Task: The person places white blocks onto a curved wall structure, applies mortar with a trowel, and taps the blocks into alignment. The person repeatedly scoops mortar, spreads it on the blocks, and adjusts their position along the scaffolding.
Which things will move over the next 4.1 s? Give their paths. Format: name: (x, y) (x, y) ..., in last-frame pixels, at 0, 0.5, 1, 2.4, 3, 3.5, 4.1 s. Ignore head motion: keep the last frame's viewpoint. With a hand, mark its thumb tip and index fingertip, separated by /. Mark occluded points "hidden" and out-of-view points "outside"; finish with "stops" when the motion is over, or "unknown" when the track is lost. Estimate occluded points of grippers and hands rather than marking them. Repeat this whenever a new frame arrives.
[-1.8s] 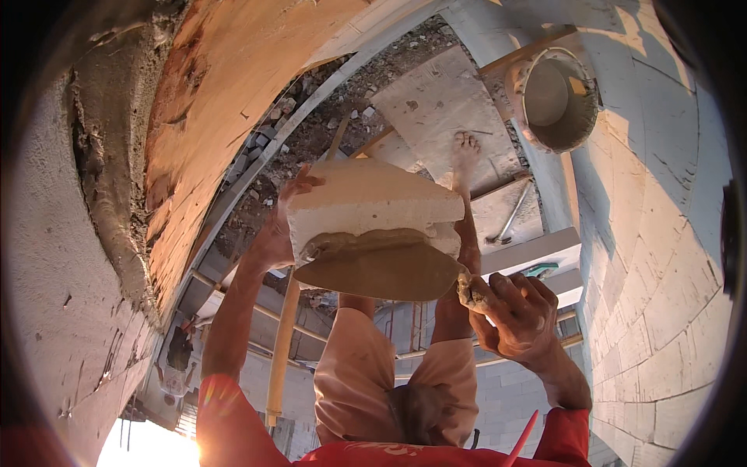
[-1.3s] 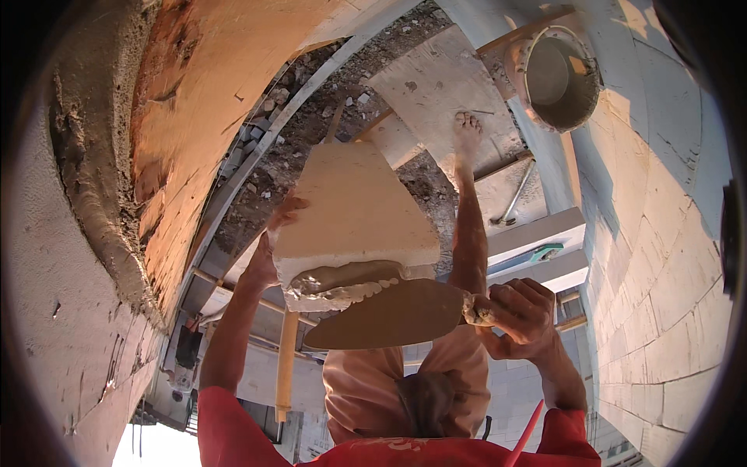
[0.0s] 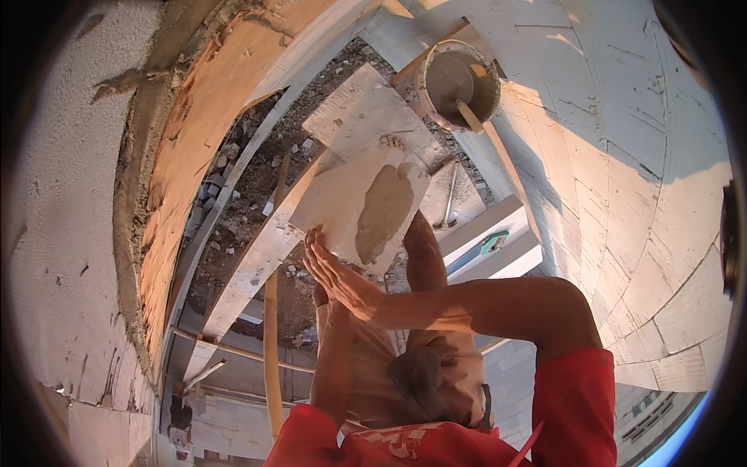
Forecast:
white concrete block: (362, 210) (359, 182) (342, 191) hidden hidden hidden hidden
left hand: (360, 258)/(323, 233) (335, 243)/(292, 219) (348, 238)/(298, 218) unknown
right hand: (335, 269)/(306, 252) (342, 246)/(327, 229) (342, 264)/(334, 247) unknown

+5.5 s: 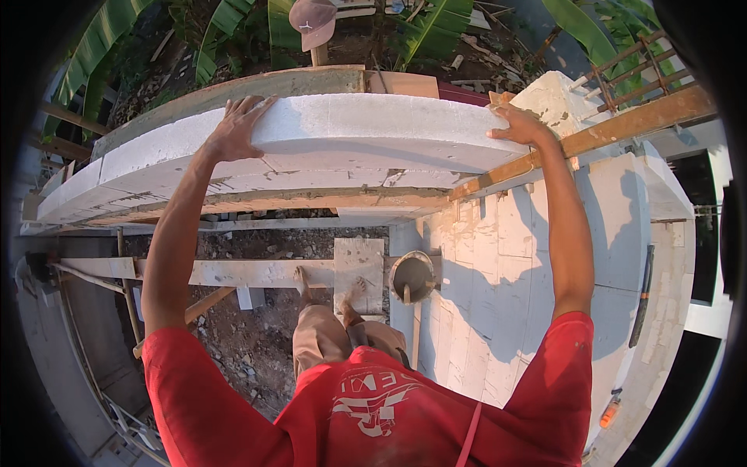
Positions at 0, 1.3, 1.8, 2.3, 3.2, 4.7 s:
white concrete block: (379, 132) (398, 135) stops
metal claw hammer: hidden (370, 340) (370, 340) (355, 335) (430, 310) (525, 167)
left hand: (256, 156)/(274, 96) (410, 105)/(421, 80) (409, 91)/(420, 65) (423, 85)/(417, 46) (429, 130)/(437, 110) (438, 140)/(453, 126)
right hand: (490, 136)/(492, 107) (364, 343)/(373, 341) (348, 356)/(345, 357) (361, 331)/(355, 336) (417, 327)/(419, 330) (523, 201)/(529, 197)

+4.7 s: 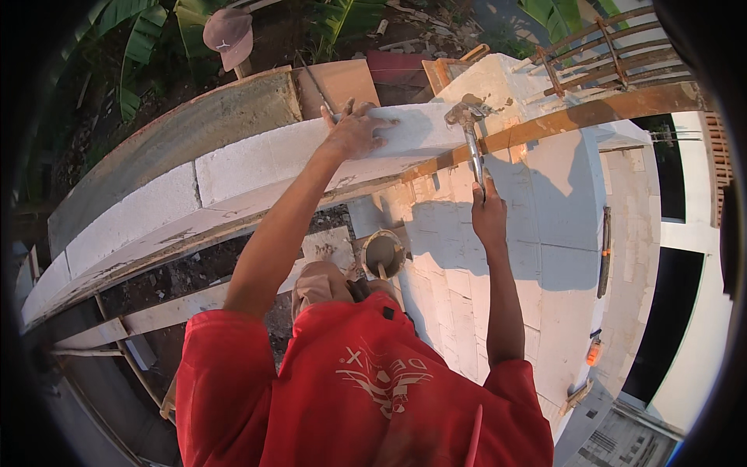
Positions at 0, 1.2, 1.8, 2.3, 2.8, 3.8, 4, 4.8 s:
metal claw hammer: (473, 146) (347, 160) (404, 232) (558, 281) (604, 170) (614, 262) stops
orange tape measure: (593, 351) (593, 351) (593, 351) (593, 351) (593, 351) (593, 351) (593, 351) (327, 217)
left hand: (382, 144)/(395, 125) (218, 159)/(210, 148) (203, 161)/(199, 148) (196, 137)/(195, 127) (171, 173)/(170, 160) (320, 159)/(311, 135) (397, 205)/(395, 185) (349, 246)/(344, 226)
right hand: (476, 186)/(481, 178) (380, 200)/(384, 191) (388, 253)/(399, 242) (538, 284)/(541, 287) (594, 167)/(596, 169) (405, 293)/(406, 296) (375, 339)/(367, 341) (604, 323)/(622, 323)

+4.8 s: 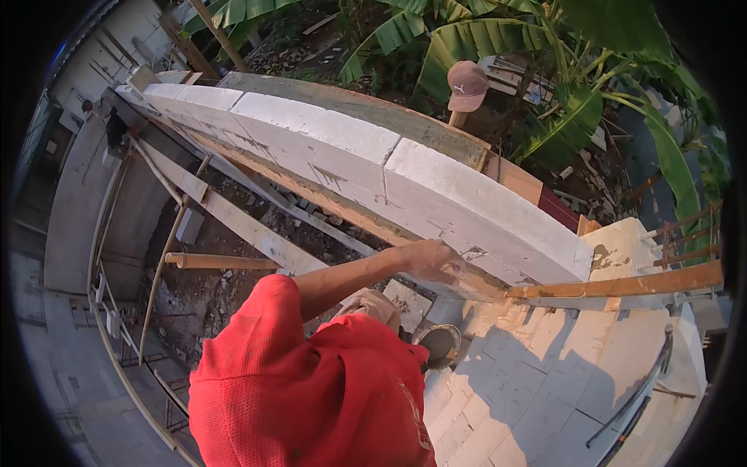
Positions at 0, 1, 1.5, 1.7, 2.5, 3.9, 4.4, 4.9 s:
orange tape measure: (444, 264) (310, 285) (120, 226) (109, 231) hidden (417, 348) (387, 307) (377, 284)
hand saw with teal handle: (345, 410) (345, 410) (345, 410) (345, 410) (345, 410) (345, 410) (326, 406) (329, 404)
left hand: (450, 286)/(456, 272) (281, 262)/(300, 262) (113, 239)/(113, 213) (104, 244)/(104, 219) (172, 99)/(175, 95) (370, 265)/(363, 267) (350, 234)/(342, 233) (351, 247)/(342, 245)
right hand: outside (365, 258)/(384, 228) (362, 121)/(378, 114) (366, 123)/(379, 117) (338, 130)/(366, 123) (329, 385)/(322, 385) (343, 416)/(331, 421) (347, 414)/(341, 417)

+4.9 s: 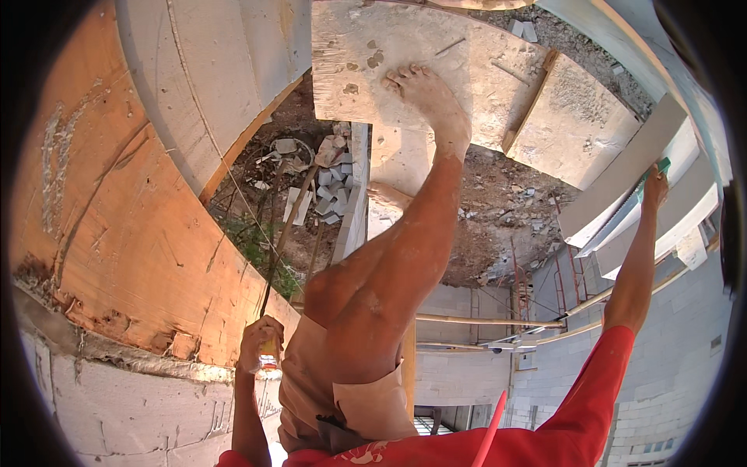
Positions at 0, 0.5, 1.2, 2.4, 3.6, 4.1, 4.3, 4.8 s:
orange tape measure: (268, 344) outside outside outside (381, 447) (355, 445) (353, 449) (371, 443)
hand saw with teal handle: (633, 201) outside outside outside (329, 448) hidden hidden hidden
left hand: (269, 330)/(280, 333) outside outside outside (377, 452)/(370, 444) (357, 451)/(346, 442) (355, 454)/(344, 446) (372, 448)/(363, 440)
right hand: (653, 161)/(654, 168) outside outside (217, 454)/(202, 447) (219, 457)/(203, 449) (222, 459)/(205, 450) stops

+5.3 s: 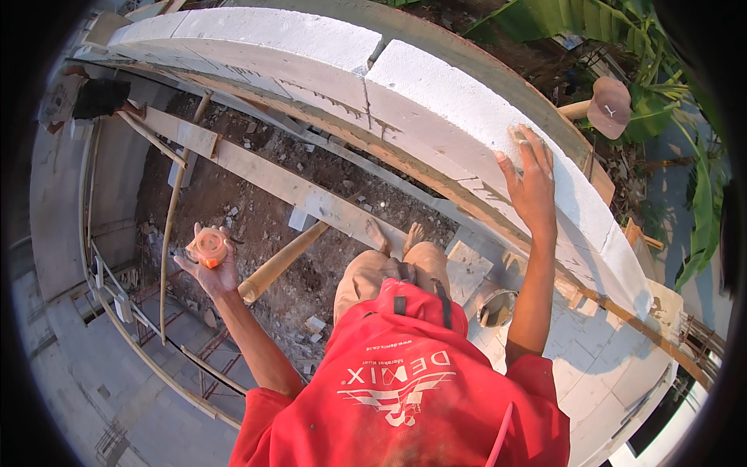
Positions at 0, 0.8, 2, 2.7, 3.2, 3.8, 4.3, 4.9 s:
orange tape measure: (210, 246) (404, 38) (545, 88) (536, 85) (530, 82) (538, 90) (535, 83) (541, 93)
left hand: (178, 256)/(199, 225) (467, 79)/(435, 4) (537, 105)/(552, 85) (533, 102)/(544, 81) (527, 97)/(538, 76) (534, 105)/(544, 84) (534, 101)/(543, 78) (538, 111)/(546, 86)
right hand: (499, 153)/(518, 133) (461, 259)/(465, 243) (612, 420)/(620, 405) (589, 416)/(585, 404) outside outside outside outside

